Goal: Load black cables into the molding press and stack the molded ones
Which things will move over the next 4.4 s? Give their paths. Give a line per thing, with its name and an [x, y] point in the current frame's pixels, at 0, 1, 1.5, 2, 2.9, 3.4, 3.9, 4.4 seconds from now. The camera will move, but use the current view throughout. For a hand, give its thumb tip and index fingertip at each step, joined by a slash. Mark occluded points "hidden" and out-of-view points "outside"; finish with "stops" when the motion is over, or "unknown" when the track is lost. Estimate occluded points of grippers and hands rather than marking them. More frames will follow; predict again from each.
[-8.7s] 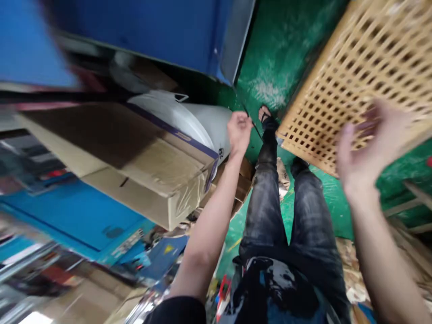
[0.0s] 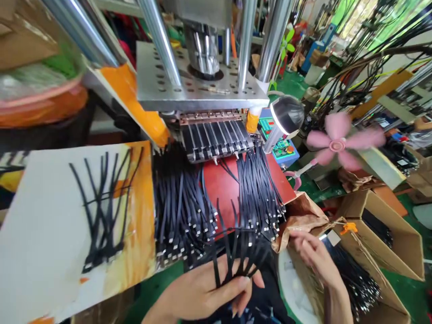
bunch of molded black cables: [236, 252] [95, 208] [106, 201] stops
pair of flat black cables: hidden hidden hidden [215, 212] [218, 223] [217, 217] [208, 183] [192, 147]
left hand: [251, 282]/[264, 294] [141, 226]/[141, 226] [167, 209]/[160, 222] [212, 227]/[219, 241] [214, 198]/[216, 204] [213, 195]/[215, 204] [194, 145]/[195, 151] [192, 173]/[199, 162]

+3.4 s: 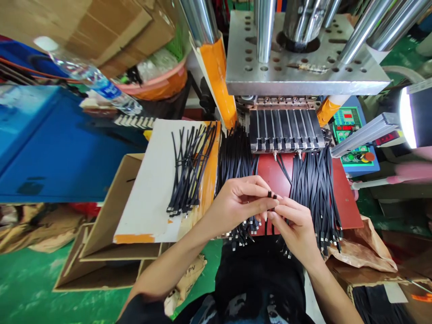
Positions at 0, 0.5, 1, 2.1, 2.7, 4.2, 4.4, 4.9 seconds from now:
pair of flat black cables: [270, 216] [264, 172] [257, 131] [258, 131] [258, 126] stops
pair of flat black cables: hidden hidden hidden hidden hidden [287, 207] [280, 207] [282, 166]
left hand: [282, 202]/[276, 208] [261, 130]/[260, 137] [252, 159]/[261, 149] [265, 120]/[262, 107] [235, 185]/[230, 194] [304, 199]/[293, 207] [300, 192]/[286, 203] [272, 118]/[269, 123]
right hand: [268, 212]/[262, 218] [262, 207]/[277, 218] [249, 117]/[265, 127] [270, 111]/[264, 106] [299, 199]/[304, 206] [284, 212]/[277, 217] [277, 205]/[279, 219] [280, 177]/[282, 185]

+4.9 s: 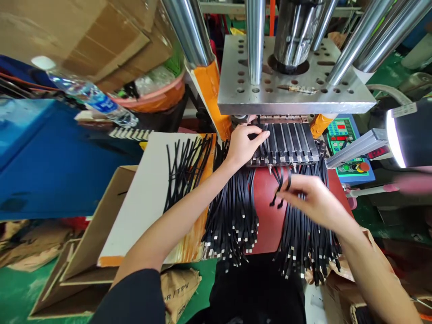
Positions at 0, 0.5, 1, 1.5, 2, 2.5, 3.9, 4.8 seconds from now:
pair of flat black cables: [278, 180] [271, 142] [273, 142] [269, 143] [271, 141] [271, 136] stops
pair of flat black cables: hidden hidden hidden hidden hidden hidden [286, 237] [277, 220]
left hand: [267, 132]/[264, 137] [262, 170]/[273, 159] [274, 174]/[278, 156] [275, 175]/[277, 155] [274, 133]/[272, 120] [226, 195]/[219, 202] [284, 254]/[279, 262] [295, 207]/[284, 212]
right hand: [275, 194]/[278, 201] [266, 137]/[271, 144] [269, 141]/[273, 139] [285, 143]/[274, 136] [278, 118]/[273, 118] [293, 210]/[303, 210] [288, 219]/[288, 233] [275, 218]/[271, 223]

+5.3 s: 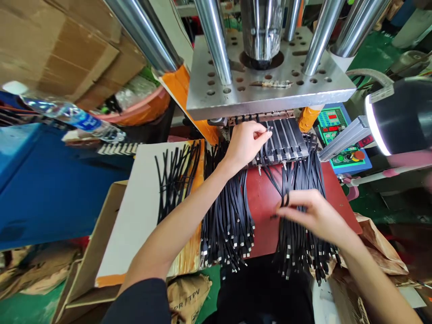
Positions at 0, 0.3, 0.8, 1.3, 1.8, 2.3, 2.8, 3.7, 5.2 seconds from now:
pair of flat black cables: [278, 184] [275, 138] [273, 135] [277, 137] [276, 138] [277, 137] [274, 135] stops
pair of flat black cables: hidden hidden hidden hidden hidden hidden hidden [289, 229] [297, 175]
left hand: [271, 132]/[264, 143] [264, 148]/[271, 134] [268, 168]/[281, 155] [279, 174]/[281, 153] [283, 159]/[278, 138] [277, 148]/[280, 133] [233, 194]/[225, 211] [276, 265]/[267, 279] [287, 132]/[280, 142]
right hand: [274, 211]/[282, 219] [270, 142]/[284, 149] [270, 139]/[278, 146] [272, 137]/[276, 135] [286, 139]/[277, 134] [289, 128]/[281, 118] [302, 206]/[303, 213] [282, 223]/[279, 234] [297, 190]/[312, 203]

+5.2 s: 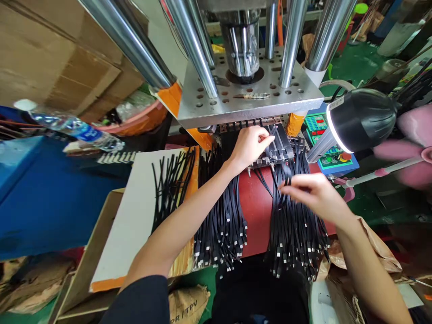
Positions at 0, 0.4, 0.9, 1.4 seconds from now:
pair of flat black cables: [282, 176] [277, 138] stops
left hand: [274, 137]/[267, 146] [271, 164]/[278, 151] [283, 172]/[284, 153] [281, 145]/[276, 129]
right hand: [281, 189]/[295, 201] [270, 137]/[281, 144] [275, 133]/[277, 131] [285, 133]/[275, 126]

